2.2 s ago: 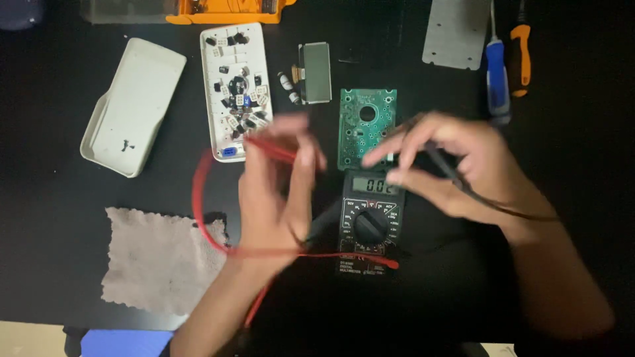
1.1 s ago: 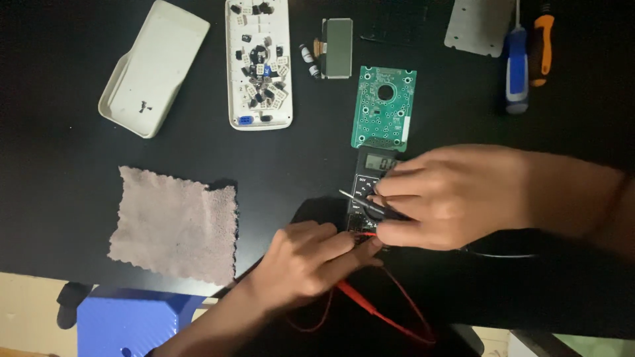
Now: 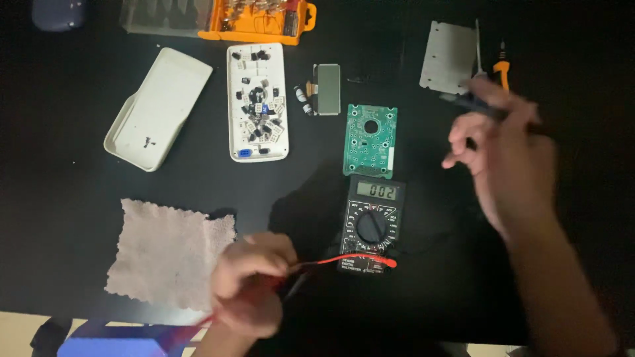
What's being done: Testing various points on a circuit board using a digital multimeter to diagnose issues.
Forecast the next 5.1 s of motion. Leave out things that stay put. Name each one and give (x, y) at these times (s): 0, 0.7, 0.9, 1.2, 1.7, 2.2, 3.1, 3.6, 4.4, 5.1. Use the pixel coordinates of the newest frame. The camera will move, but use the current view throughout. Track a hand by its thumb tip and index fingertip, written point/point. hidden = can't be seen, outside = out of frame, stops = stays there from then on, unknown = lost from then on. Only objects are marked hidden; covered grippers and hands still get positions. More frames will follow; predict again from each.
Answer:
red multimeter test probe: (260, 288) (313, 117) (309, 113) (308, 111) (314, 111) (317, 112) stops
black multimeter test probe: (478, 105) (463, 106) (455, 108) (453, 108) (453, 110) stops
left hand: (220, 311)/(283, 271) (318, 102)/(354, 114) (318, 103)/(332, 107) (325, 106)/(327, 110) (332, 108)/(337, 110) (337, 110)/(337, 114) (337, 108)/(342, 106) (335, 110)/(328, 96) (336, 115)/(327, 93) (335, 115)/(327, 95)
right hand: (525, 99)/(470, 85) (440, 101)/(423, 99) (441, 102)/(422, 105) (433, 101)/(420, 109) (431, 106)/(418, 113) stops

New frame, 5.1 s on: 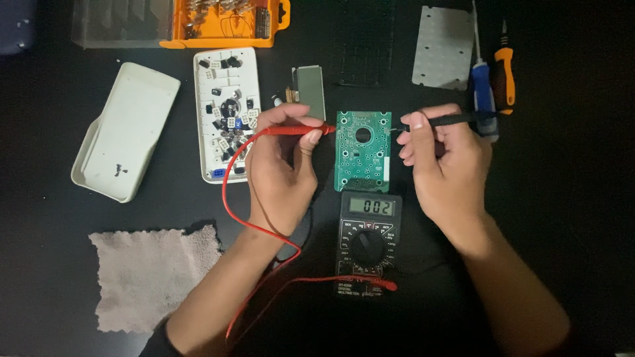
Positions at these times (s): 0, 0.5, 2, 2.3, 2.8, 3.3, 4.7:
black multimeter test probe: (451, 119) (451, 119) (453, 118) (452, 118) (450, 119) (448, 120) (426, 203)
left hand: (315, 130)/(303, 108) (315, 131)/(304, 110) (313, 126)/(306, 114) (313, 127)/(306, 115) (312, 127)/(305, 116) (314, 130)/(304, 118) (368, 244)/(349, 260)
right hand: (419, 115)/(407, 124) (418, 113)/(406, 122) (416, 113)/(405, 121) (417, 115)/(406, 120) (417, 116)/(406, 124) (418, 116)/(406, 122) (399, 183)/(380, 200)

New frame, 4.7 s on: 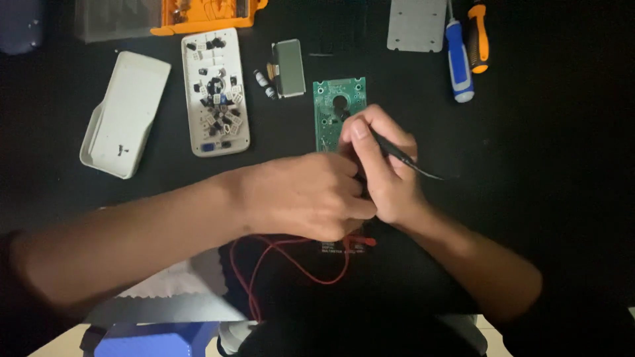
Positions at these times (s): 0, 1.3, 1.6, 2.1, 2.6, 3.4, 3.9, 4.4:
black multimeter test probe: (385, 145) (419, 64) (415, 71) (414, 78) (412, 78) (409, 76) (415, 68) (412, 70)
left hand: (343, 198)/(326, 213) (241, 79)/(271, 77) (266, 85)/(272, 86) (266, 88)/(273, 79) (264, 83)/(272, 76) (265, 86)/(271, 78) stops
right hand: (356, 125)/(346, 148) (408, 56)/(379, 66) (405, 63)/(384, 74) (407, 61)/(389, 86) outside/(632, 18) (406, 56)/(389, 86) (391, 60)/(385, 79) (384, 63)/(381, 81)

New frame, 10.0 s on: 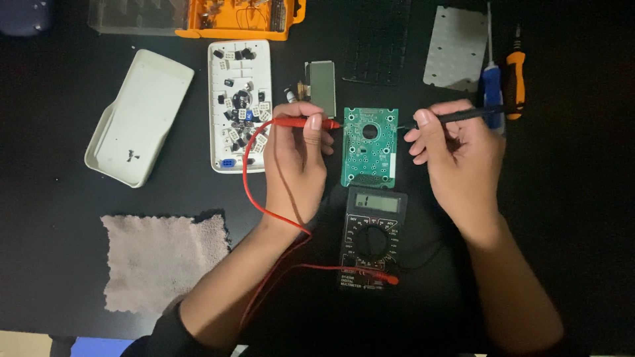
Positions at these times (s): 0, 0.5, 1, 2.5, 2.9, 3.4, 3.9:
red multimeter test probe: (307, 122) (307, 123) (308, 122) outside (350, 335) (354, 336) outside
black multimeter test probe: (457, 116) (458, 115) (459, 116) (447, 237) (390, 231) (384, 231) (496, 214)
black digital multimeter with rotary dial: (372, 239) (372, 239) (372, 239) (373, 250) (363, 248) (363, 246) (375, 255)
left hand: (315, 118)/(317, 113) (314, 117)/(318, 112) (315, 118)/(318, 113) (361, 336)/(381, 320) (370, 309)/(365, 296) (371, 307)/(366, 298) outside/(358, 304)
right hand: (423, 110)/(422, 117) (423, 111)/(422, 115) (422, 110)/(423, 115) (399, 248)/(427, 251) (394, 256)/(376, 253) (388, 252)/(379, 255) (444, 205)/(449, 198)

